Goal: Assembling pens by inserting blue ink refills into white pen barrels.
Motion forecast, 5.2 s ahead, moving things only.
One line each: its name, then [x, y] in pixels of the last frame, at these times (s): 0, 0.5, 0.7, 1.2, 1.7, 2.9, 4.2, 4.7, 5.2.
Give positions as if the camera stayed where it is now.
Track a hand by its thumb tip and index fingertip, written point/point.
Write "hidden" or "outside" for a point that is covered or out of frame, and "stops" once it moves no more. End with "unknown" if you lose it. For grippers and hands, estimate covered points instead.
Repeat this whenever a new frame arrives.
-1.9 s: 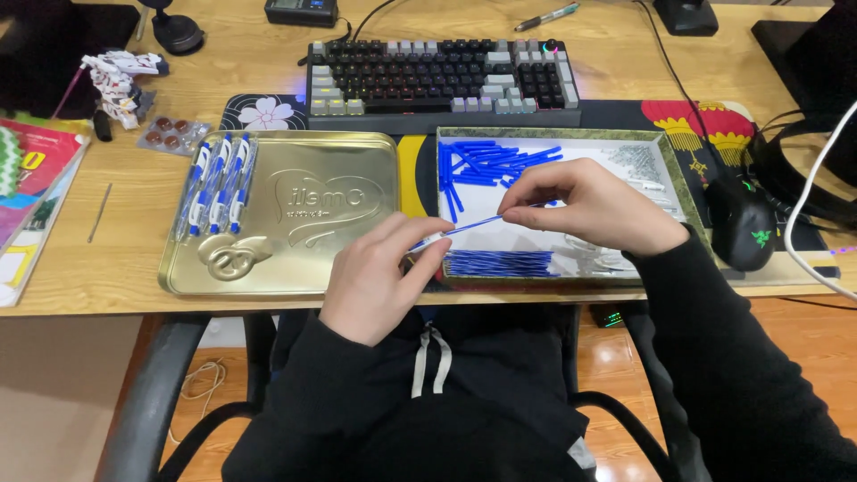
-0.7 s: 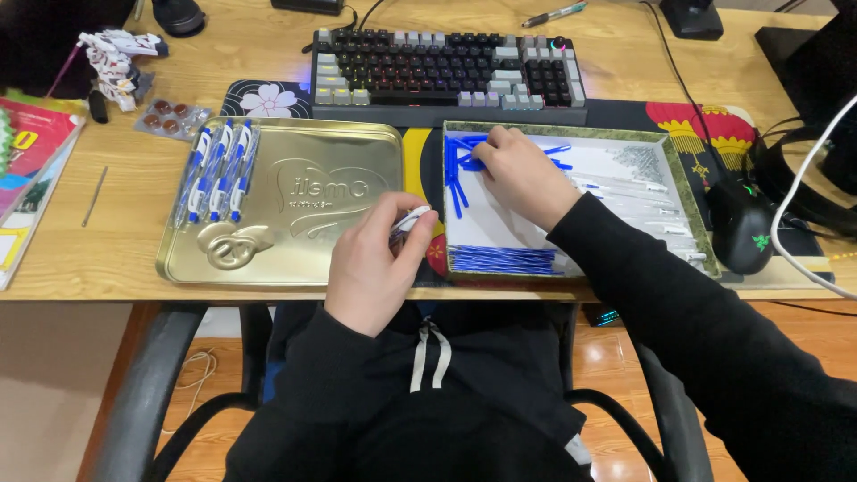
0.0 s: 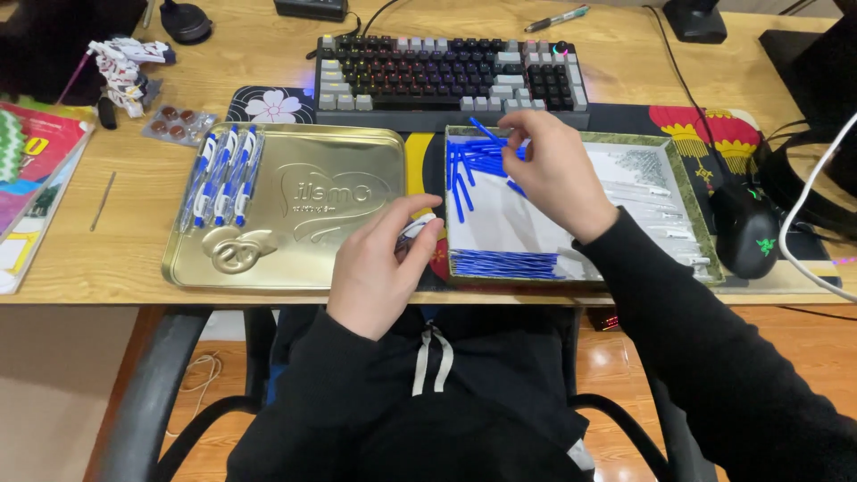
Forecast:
white and clear pen barrel: [407, 234] [410, 232] [412, 238] [416, 247] [416, 251] [432, 258] hidden [363, 177] [342, 195]
blue pen plunger tube: [490, 134] [472, 218] [475, 222] [490, 225] [483, 223] hidden hidden hidden hidden
left hand: [437, 224]/[438, 206] [443, 222]/[448, 213] [452, 232]/[455, 222] [461, 237]/[468, 226] [462, 239]/[462, 227] [483, 257]/[475, 223] [508, 267]/[530, 241] [378, 181]/[383, 146] [338, 203]/[353, 194]
right hand: [509, 151]/[502, 129] [501, 225]/[485, 211] [502, 227]/[490, 215] [512, 225]/[501, 218] [508, 219]/[498, 210] [484, 250]/[474, 240] [512, 239]/[490, 186] [580, 176]/[562, 146] [558, 185]/[579, 123]

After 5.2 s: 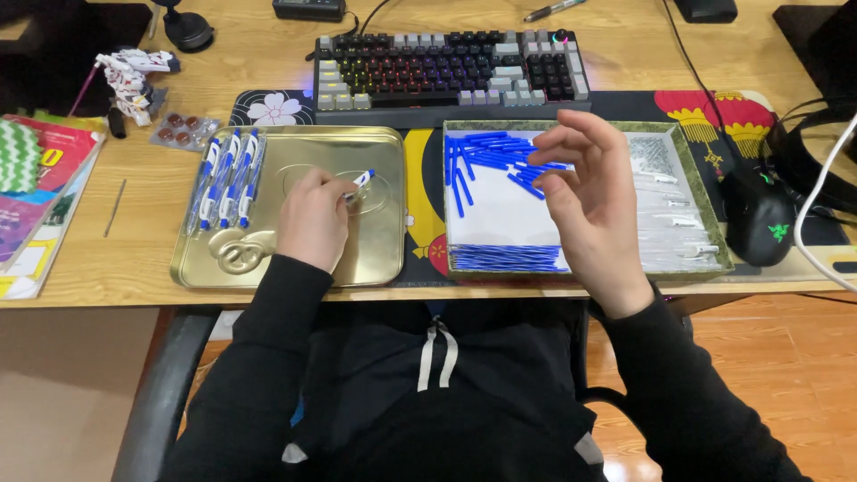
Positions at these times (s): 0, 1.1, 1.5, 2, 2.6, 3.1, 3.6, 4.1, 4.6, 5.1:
white and clear pen barrel: [345, 195] [260, 166] [256, 182] stops
left hand: [338, 203]/[353, 194] [271, 176]/[272, 160] [240, 145]/[234, 128] [148, 145]/[156, 144] [142, 147]/[140, 137] [144, 146]/[137, 140] [142, 149]/[137, 135] [143, 147]/[138, 137] stops
right hand: [546, 178]/[567, 114] [542, 181]/[571, 110] [547, 175]/[568, 115] [560, 168]/[574, 116] [575, 159]/[584, 115] [503, 220]/[491, 206] [550, 222]/[556, 211] [563, 238]/[565, 238] [580, 238]/[577, 237] [581, 244]/[576, 238]

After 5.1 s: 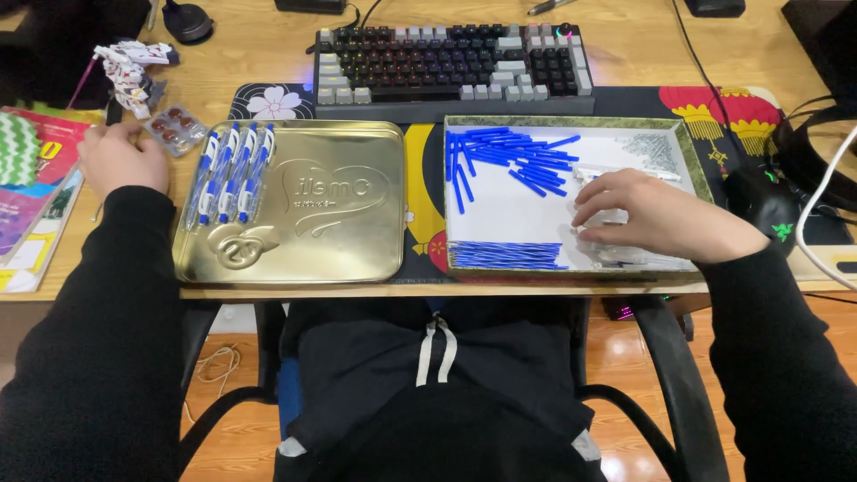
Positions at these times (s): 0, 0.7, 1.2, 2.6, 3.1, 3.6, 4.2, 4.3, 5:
white and clear pen barrel: hidden [624, 188] [509, 161] [462, 219] [460, 222] [457, 222] [453, 224] [451, 225] [445, 228]
left hand: [138, 140]/[135, 132] [134, 88]/[138, 59] [541, 181]/[543, 127] [482, 223]/[494, 195] [478, 227]/[490, 199] [477, 228]/[487, 203] [471, 228]/[483, 202] [468, 230]/[480, 204] [461, 233]/[483, 200]
right hand: [582, 240]/[577, 233] [589, 190]/[591, 194] [548, 163]/[555, 128] [591, 151]/[593, 149] [578, 152]/[587, 156] [568, 157]/[571, 159] [481, 235]/[477, 227] [479, 239]/[479, 235] [463, 253]/[461, 239]

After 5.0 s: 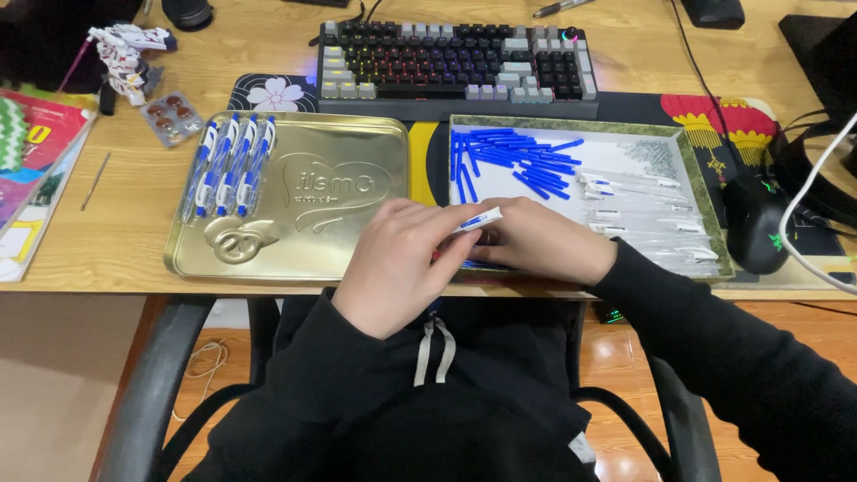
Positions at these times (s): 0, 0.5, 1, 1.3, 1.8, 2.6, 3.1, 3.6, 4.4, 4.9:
white and clear pen barrel: [455, 229] [452, 228] [447, 229] [448, 232] [448, 234] [443, 232] [450, 241] [452, 246] [443, 244] [441, 247]
small metal spring: hidden hidden hidden hidden hidden hidden [558, 180] [505, 223] hidden hidden
left hand: [471, 235]/[494, 203] [467, 233]/[484, 205] [469, 235]/[477, 211] [469, 238]/[478, 213] [471, 238]/[479, 215] [466, 238]/[474, 210] [482, 244]/[484, 215] [481, 250]/[490, 222] [470, 248]/[467, 224] [473, 250]/[470, 232]
right hand: [467, 255]/[465, 240] [464, 249]/[456, 232] [508, 167]/[507, 164] [585, 135]/[593, 156] [623, 163]/[621, 163] [633, 159]/[629, 160] [563, 196]/[550, 174] [512, 227]/[503, 215] [498, 217]/[495, 203] [503, 241]/[500, 245]

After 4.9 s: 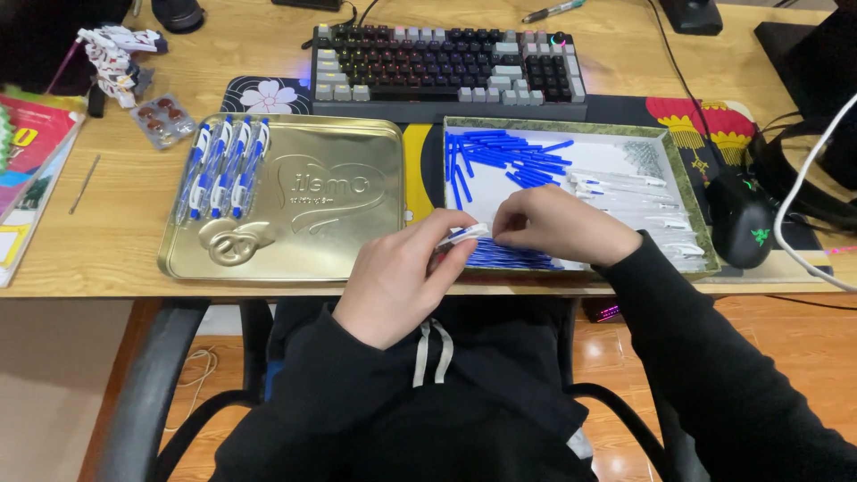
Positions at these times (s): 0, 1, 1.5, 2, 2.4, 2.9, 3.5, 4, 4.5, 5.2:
white and clear pen barrel: [441, 244] [425, 242] [412, 253] [417, 229] [413, 231] [415, 234] [411, 230] [405, 237] [409, 240] [416, 235]
thin blue ink refill: hidden [487, 224] [439, 245] hidden hidden hidden hidden hidden hidden hidden
blue pen plunger tube: hidden hidden hidden hidden hidden hidden [491, 161] [465, 191] [457, 207] [453, 209]
left hand: [472, 246]/[468, 228] [458, 239]/[467, 223] [464, 246]/[467, 228] [445, 226]/[450, 206] [443, 225]/[448, 205] [445, 229]/[449, 207] [443, 221]/[447, 202] [441, 210]/[442, 203] [448, 218]/[448, 207] [454, 214]/[448, 206]
right hand: [498, 239]/[495, 243] [514, 218]/[498, 216] [498, 232]/[483, 230] [479, 158]/[472, 137] [472, 181]/[469, 160] [490, 171]/[488, 165] [492, 163]/[486, 147] [469, 194]/[455, 184] [465, 208]/[461, 196] [475, 215]/[452, 200]

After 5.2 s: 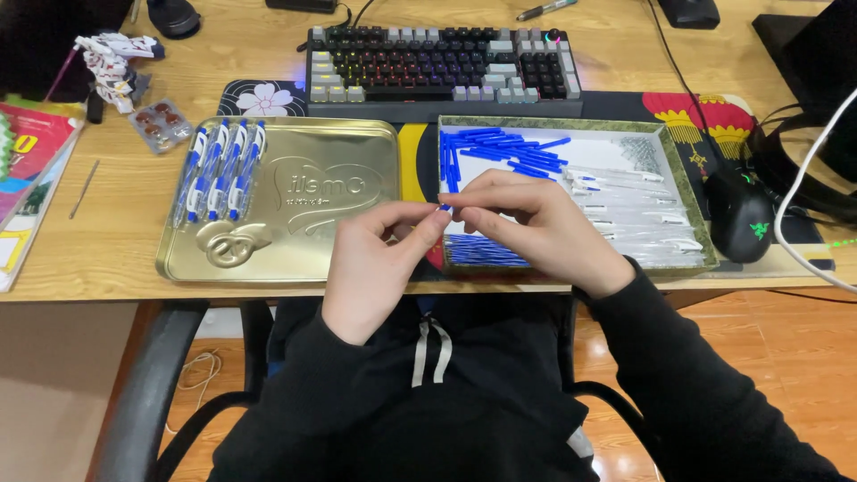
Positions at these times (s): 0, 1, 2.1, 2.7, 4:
white and clear pen barrel: [408, 234] [378, 263] [379, 268] [372, 263] [395, 277]
left hand: [446, 212]/[440, 204] [366, 191]/[378, 216] [328, 182]/[352, 194] [324, 192]/[342, 206] [363, 206]/[366, 196]
right hand: [466, 213]/[443, 198] [707, 177]/[741, 150] [720, 195]/[742, 178] stops

